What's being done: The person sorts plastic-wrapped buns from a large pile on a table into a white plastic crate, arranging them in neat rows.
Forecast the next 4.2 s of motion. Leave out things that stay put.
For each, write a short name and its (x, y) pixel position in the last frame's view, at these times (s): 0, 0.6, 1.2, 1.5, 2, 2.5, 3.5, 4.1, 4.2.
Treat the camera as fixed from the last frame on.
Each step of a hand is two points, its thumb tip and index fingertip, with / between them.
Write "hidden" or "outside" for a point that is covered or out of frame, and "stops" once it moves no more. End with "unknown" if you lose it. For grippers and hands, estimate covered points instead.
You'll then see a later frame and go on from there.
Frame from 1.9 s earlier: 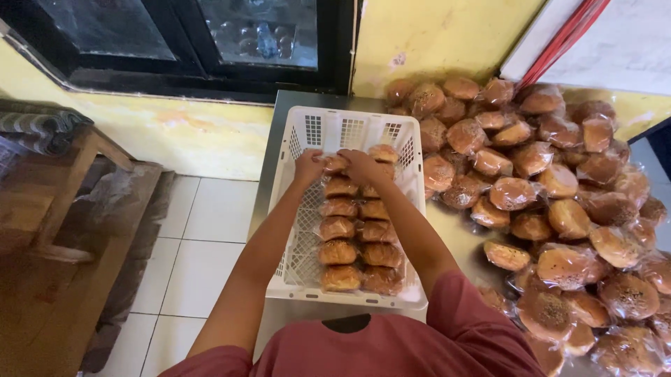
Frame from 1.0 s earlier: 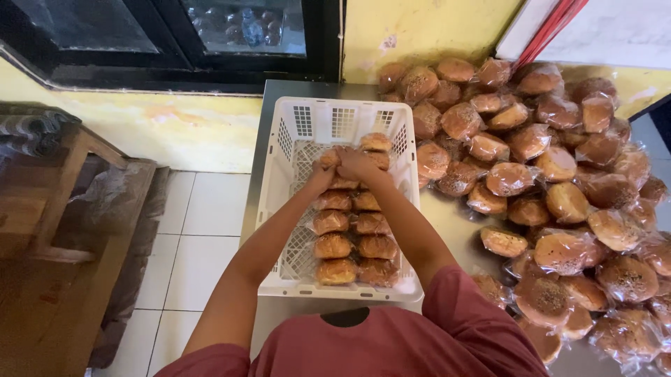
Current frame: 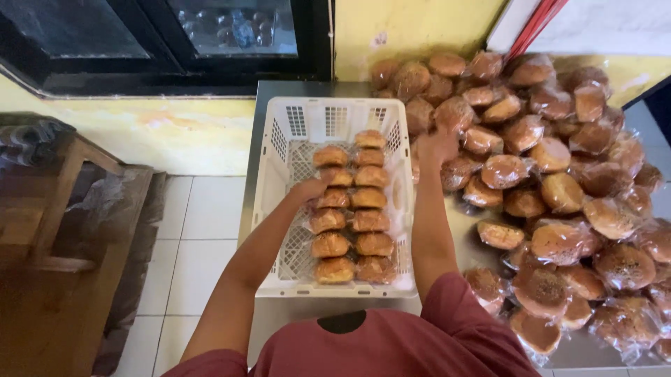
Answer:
wrapped seeded bun: (417, 161) (420, 176) (437, 204) (435, 256) (321, 313) (333, 295) (315, 301) (317, 292) (313, 287)
left hand: (335, 172)/(326, 193) (312, 175)/(294, 176) (335, 249)/(335, 233) (329, 258)/(341, 251) (320, 259)/(317, 237) (334, 282)/(316, 236) (289, 243)/(302, 242) (290, 241)/(303, 241) (284, 241)/(297, 239)
right hand: (427, 128)/(442, 122) (411, 163)/(426, 155) (458, 189)/(454, 191) (446, 228)/(456, 214) (344, 285)/(342, 274) (373, 241)/(366, 233) (382, 243)/(372, 251) (358, 249)/(355, 255) (352, 254)/(353, 255)

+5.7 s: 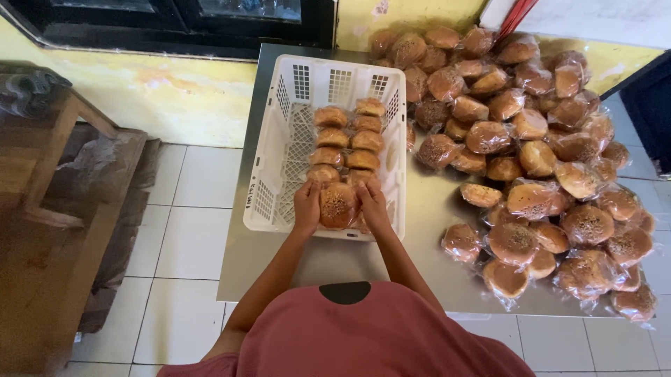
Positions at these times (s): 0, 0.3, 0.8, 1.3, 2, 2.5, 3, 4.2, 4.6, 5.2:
wrapped seeded bun: (338, 204) (340, 204) (332, 196) (327, 185) (318, 184) (340, 192) (334, 190) (339, 174) (334, 174) (346, 81)
left hand: (317, 180)/(325, 183) (315, 179)/(321, 180) (302, 176)/(312, 178) (290, 177)/(301, 174) (282, 180)/(292, 176) (313, 172)/(322, 171) (302, 172)/(312, 168) (323, 183)/(319, 170) (327, 184)/(322, 168) (312, 97)/(303, 86)
right hand: (360, 184)/(357, 194) (364, 182)/(362, 193) (354, 184)/(352, 188) (356, 187)/(353, 187) (350, 186)/(349, 197) (364, 177)/(361, 181) (350, 185)/(354, 178) (357, 182)/(381, 163) (337, 195)/(340, 167) (353, 95)/(360, 77)

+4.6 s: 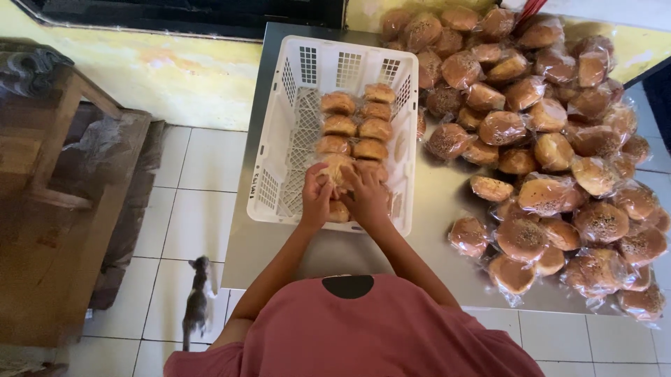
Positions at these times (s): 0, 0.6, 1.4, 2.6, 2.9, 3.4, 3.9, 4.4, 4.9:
wrapped seeded bun: (338, 172) (351, 71) (342, 84) stops
wrapped golden seeded bun: (491, 188) (491, 188) (491, 188) (491, 188) (491, 188) (495, 174) (477, 179) (474, 164) (363, 181)
left hand: (330, 182)/(325, 165) (315, 87)/(306, 76) (329, 109)/(325, 109) (273, 167)/(264, 151) (271, 174)/(265, 153) (274, 179)/(265, 162) (275, 177)/(266, 162) (327, 179)/(314, 158) (366, 200)/(354, 165)
right hand: (340, 194)/(344, 165) (359, 87)/(366, 67) (343, 92)/(342, 86) (471, 178)/(475, 172) (485, 198)/(501, 190) (469, 182)/(506, 165) (479, 173)/(503, 174) (485, 176)/(510, 169) (390, 175)/(379, 166)

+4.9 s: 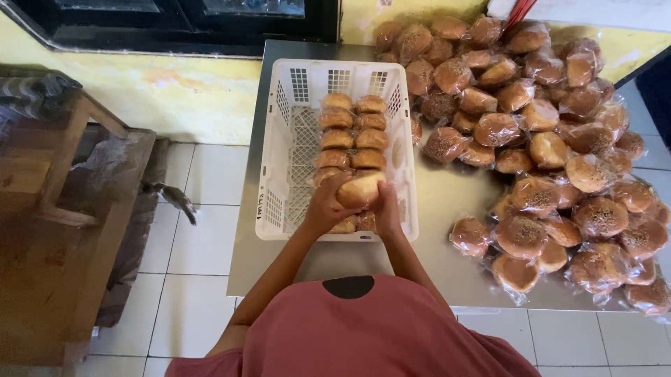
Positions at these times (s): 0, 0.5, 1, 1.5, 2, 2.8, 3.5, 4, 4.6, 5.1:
wrapped golden seeded bun: (361, 190) (347, 184) (343, 195) (338, 208) (343, 202) (338, 203) (359, 201) (334, 178) (330, 190) (329, 187)
left hand: (360, 210)/(348, 176) (328, 179)/(325, 165) (332, 180)/(335, 172) (326, 179)/(329, 186) (326, 181)/(326, 180) (317, 175)/(319, 178) (356, 207)/(349, 178) (324, 178)/(318, 165) (303, 169)/(321, 169) (297, 167)/(315, 167)
right hand: (385, 184)/(375, 175) (379, 180)/(372, 181) (369, 184)/(366, 179) (358, 189)/(357, 190) (372, 185)/(369, 191) (363, 190)/(362, 190) (390, 182)/(388, 183) (363, 189)/(360, 190) (357, 191)/(360, 204) (361, 194)/(360, 207)

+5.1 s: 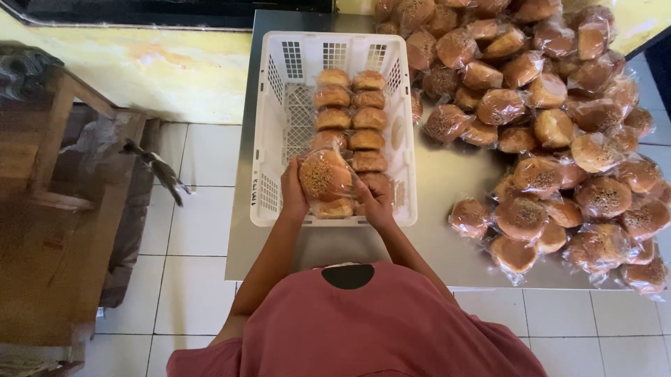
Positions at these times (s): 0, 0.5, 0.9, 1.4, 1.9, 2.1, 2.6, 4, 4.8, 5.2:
wrapped golden seeded bun: (325, 175) (335, 165) (337, 153) (332, 153) (346, 166) (348, 169) (340, 176) (336, 184) (339, 187) (313, 190)
left hand: (291, 156)/(310, 156) (298, 157)/(310, 143) (304, 160)/(310, 142) (301, 159)/(311, 148) (310, 161)/(323, 149) (312, 162)/(326, 150) (309, 165)/(321, 155) (307, 165)/(320, 158) (310, 167)/(321, 161) (283, 168)/(291, 160)
right hand: (359, 183)/(359, 197) (335, 197)/(337, 196) (352, 181)/(348, 187) (354, 182)/(352, 191) (377, 170)/(371, 172) (384, 171)/(375, 178) (375, 167)/(374, 162) (366, 161)/(366, 163) (363, 158)/(361, 170) (316, 221)/(309, 180)

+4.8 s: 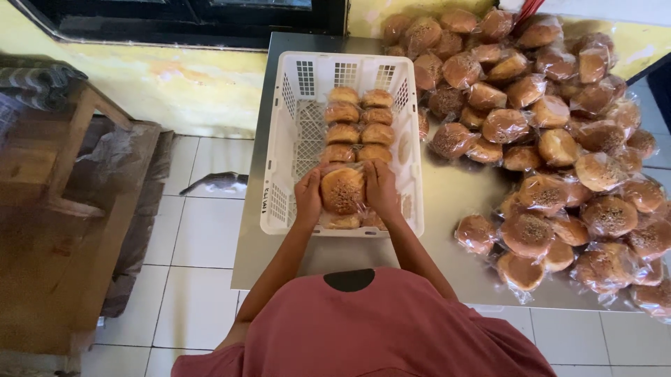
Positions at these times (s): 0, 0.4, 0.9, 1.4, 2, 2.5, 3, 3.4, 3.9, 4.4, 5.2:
wrapped golden seeded bun: (344, 191) (319, 193) (303, 199) (305, 205) (309, 211) stops
wrapped brown seeded bun: (452, 140) (452, 140) (452, 140) (452, 140) (452, 140) (446, 135) (441, 141) (459, 121) (371, 165) (352, 163) (350, 166)
left hand: (316, 170)/(327, 165) (291, 171)/(298, 164) (287, 185)/(274, 173) (297, 197)/(294, 192) (299, 198)/(296, 192) (300, 200)/(294, 194) (296, 199)/(296, 195) (313, 200)/(312, 193) (321, 164)/(344, 171) (329, 141)/(336, 144) (328, 142)/(333, 145)
right hand: (367, 161)/(365, 173) (321, 220)/(316, 179) (307, 220)/(289, 181) (301, 220)/(290, 209) (314, 193)/(307, 181) (453, 131)/(455, 124) (455, 130)/(462, 137) (475, 128)/(472, 122) (398, 132)/(394, 132) (384, 134)/(382, 129) (376, 142)/(382, 141)

